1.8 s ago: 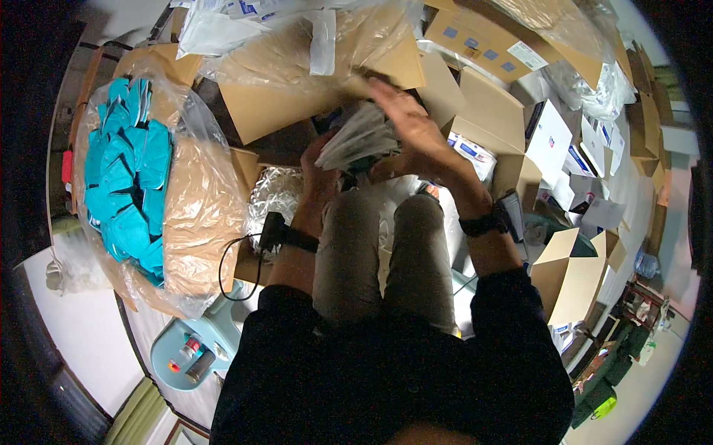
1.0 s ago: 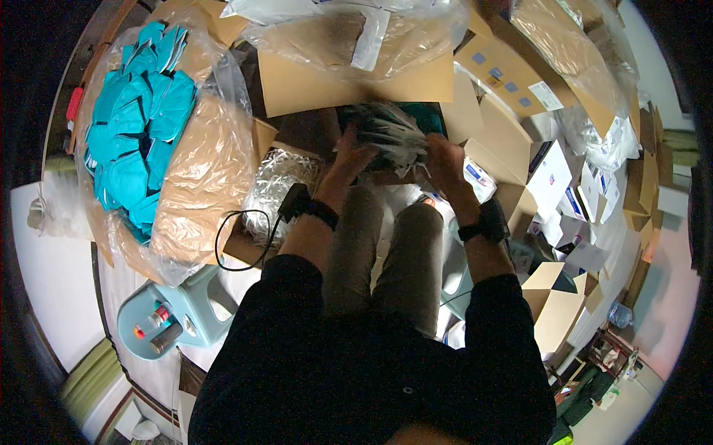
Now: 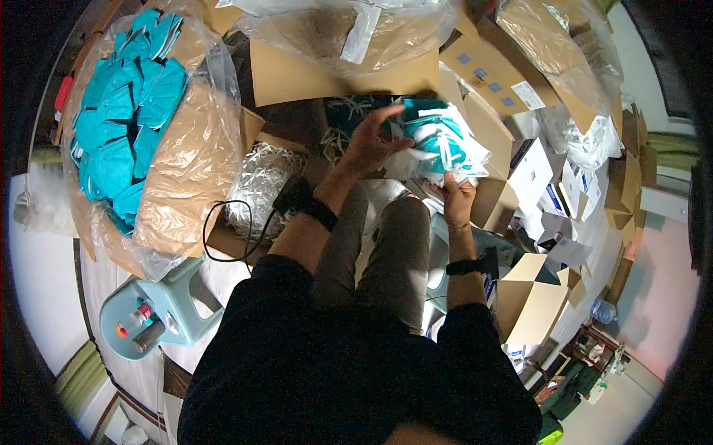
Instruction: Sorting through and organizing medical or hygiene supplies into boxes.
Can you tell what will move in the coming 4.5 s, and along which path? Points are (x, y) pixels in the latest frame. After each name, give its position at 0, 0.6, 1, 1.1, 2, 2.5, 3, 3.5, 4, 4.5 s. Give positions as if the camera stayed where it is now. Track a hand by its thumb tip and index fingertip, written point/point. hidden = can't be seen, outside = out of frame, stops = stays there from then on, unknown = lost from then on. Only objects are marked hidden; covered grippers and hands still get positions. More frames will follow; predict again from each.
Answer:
bundle of white mask packets: (443, 147) (454, 168) (451, 189) (455, 190) (488, 199) (474, 189) (474, 198) (467, 211) (516, 217) (455, 191)
teal masks with white straps: (432, 133) (373, 101) hidden hidden hidden hidden hidden hidden hidden hidden
teal masks with white straps: hidden (451, 136) (429, 150) (431, 154) (386, 114) hidden hidden hidden hidden hidden
teal masks with white straps: hidden hidden hidden hidden (480, 226) (447, 220) (463, 233) (448, 219) (428, 195) hidden
left hand: (408, 135)/(403, 117) (353, 109)/(346, 106) (428, 163)/(424, 136) (426, 168)/(421, 143) (374, 112)/(366, 110) (445, 207)/(447, 199) (445, 247)/(448, 225) (425, 239)/(414, 228) (394, 209)/(388, 195) (410, 240)/(407, 224)
right hand: (450, 173)/(447, 175) (464, 204)/(465, 203) (462, 215)/(463, 211) (464, 218)/(466, 213) (485, 232)/(491, 224) (469, 230)/(475, 220) (464, 238)/(468, 230) (475, 237)/(473, 235) (485, 246)/(488, 234) (462, 222)/(463, 215)

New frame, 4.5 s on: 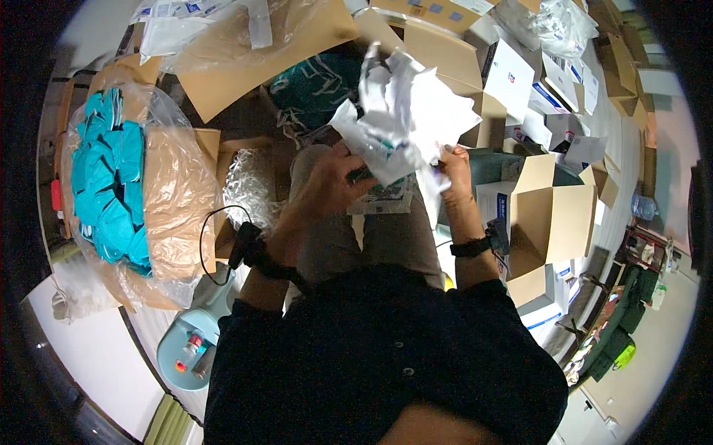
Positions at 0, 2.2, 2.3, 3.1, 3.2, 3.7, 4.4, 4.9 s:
bundle of white mask packets: hidden (427, 121) (427, 122) (432, 116) (441, 120) (440, 159) (383, 220) (386, 211)
left hand: (376, 180)/(368, 166) (217, 30)/(214, 32) (219, 32)/(216, 34) (168, 41)/(173, 16) (174, 39)/(178, 10) (428, 163)/(429, 126) (392, 206)/(378, 202) (402, 224)/(390, 219)
right hand: (438, 146)/(436, 139) (435, 119)/(449, 123) (432, 118)/(447, 122) (441, 116)/(455, 116) (449, 118)/(461, 118) (448, 165)/(451, 149) (417, 206)/(434, 191) (398, 167)/(403, 172)

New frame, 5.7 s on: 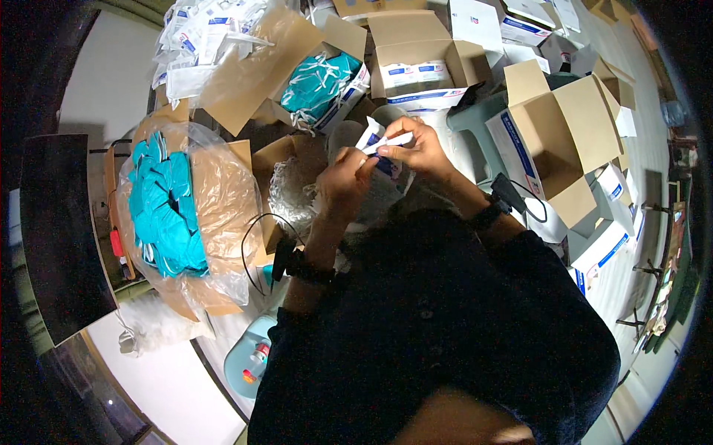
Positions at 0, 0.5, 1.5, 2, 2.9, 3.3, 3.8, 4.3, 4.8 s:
bundle of white mask packets: (381, 167) (379, 173) (388, 197) (390, 197) (407, 146) (457, 143) (553, 143) (568, 131) (600, 128)
left hand: (374, 160)/(363, 162) (379, 159)/(374, 160) (380, 154)/(370, 156) (400, 182)/(388, 182) (364, 122)/(370, 131) (423, 110)/(427, 118) (440, 127)/(445, 138) (382, 168)/(391, 170) (376, 172)/(388, 172)
right hand: (382, 151)/(382, 137) (375, 145)/(383, 145) (384, 145)/(385, 143) (383, 135)/(392, 136) (443, 174)/(446, 121) (509, 167)/(495, 145) (577, 151)/(577, 143) (596, 144)/(595, 144) (632, 147)/(628, 151)

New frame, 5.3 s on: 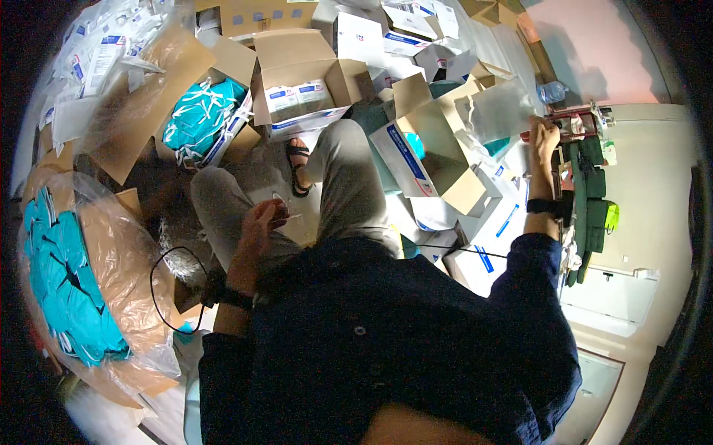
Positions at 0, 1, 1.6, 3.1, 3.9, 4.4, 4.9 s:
bundle of white mask packets: (497, 111) (468, 101) (221, 126) hidden hidden hidden hidden
bundle of white mask packets: hidden hidden hidden (281, 109) (277, 100) (289, 122) (294, 179)
left hand: (271, 203)/(280, 201) (290, 192)/(306, 196) (215, 142)/(206, 129) (210, 177)/(205, 175) (214, 178)/(208, 176) (290, 150)/(285, 115) (277, 187)/(257, 168)
right hand: (524, 119)/(518, 120) (496, 135)/(488, 131) (387, 144)/(377, 128) (268, 115)/(292, 96) (286, 90)/(292, 88) (301, 103)/(294, 112) (316, 158)/(312, 149)

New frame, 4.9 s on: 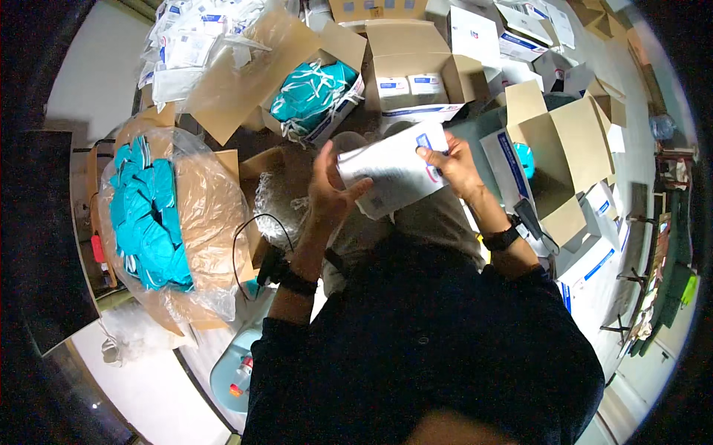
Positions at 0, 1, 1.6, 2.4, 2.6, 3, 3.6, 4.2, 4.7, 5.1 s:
bundle of white mask packets: (394, 169) (402, 204) (394, 213) (408, 205) (406, 208) (401, 213) (413, 244) (394, 232) (429, 244) (403, 200)
left hand: (374, 174)/(358, 151) (400, 187)/(394, 172) (413, 207)/(410, 202) (406, 189)/(398, 184) (406, 191)/(397, 181) (409, 190)/(398, 191) (404, 221)/(401, 219) (398, 192)/(390, 191) (423, 242)/(428, 235) (393, 156)/(398, 164)
right hand: (420, 153)/(418, 143) (418, 178)/(423, 170) (412, 167)/(415, 170) (417, 176)/(422, 169) (418, 184)/(423, 176) (405, 177)/(411, 182) (411, 160)/(407, 161) (399, 180)/(404, 183) (420, 153)/(421, 156) (462, 171)/(457, 174)

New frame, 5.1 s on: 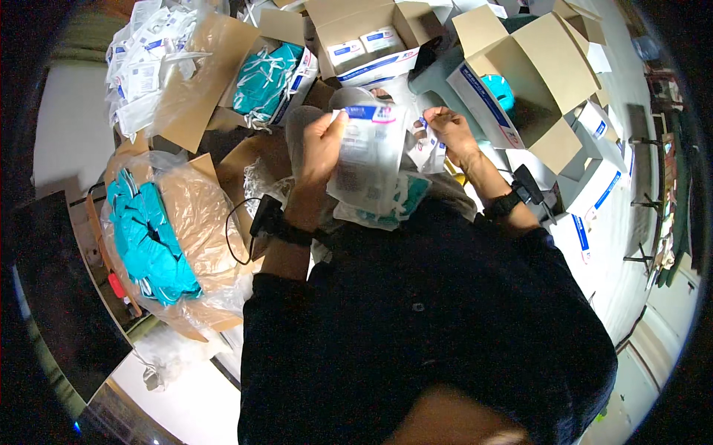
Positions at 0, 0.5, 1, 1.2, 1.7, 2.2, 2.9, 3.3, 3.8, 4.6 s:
bundle of white mask packets: (368, 156) (347, 152) (329, 146) (334, 136) (360, 152) (423, 109) (543, 77) (568, 67) (421, 58) (366, 120)
teal masks with white straps: hidden hidden hidden hidden hidden hidden hidden hidden (385, 26) (531, 88)
left hand: (345, 115)/(355, 121) (326, 117)/(338, 123) (300, 118)/(309, 121) (300, 112)/(307, 116) (348, 121)/(346, 113) (409, 81)/(412, 87) (420, 93)/(420, 100) (445, 122)/(443, 121) (428, 83)/(403, 62) (338, 133)/(334, 129)
right hand: (427, 113)/(424, 118) (431, 107)/(431, 96) (446, 160)/(444, 117) (418, 171)/(403, 160) (381, 118)/(379, 103) (471, 146)/(455, 115) (574, 100)/(574, 98) (586, 100)/(577, 102) (453, 98)/(444, 96) (544, 100)/(532, 97)

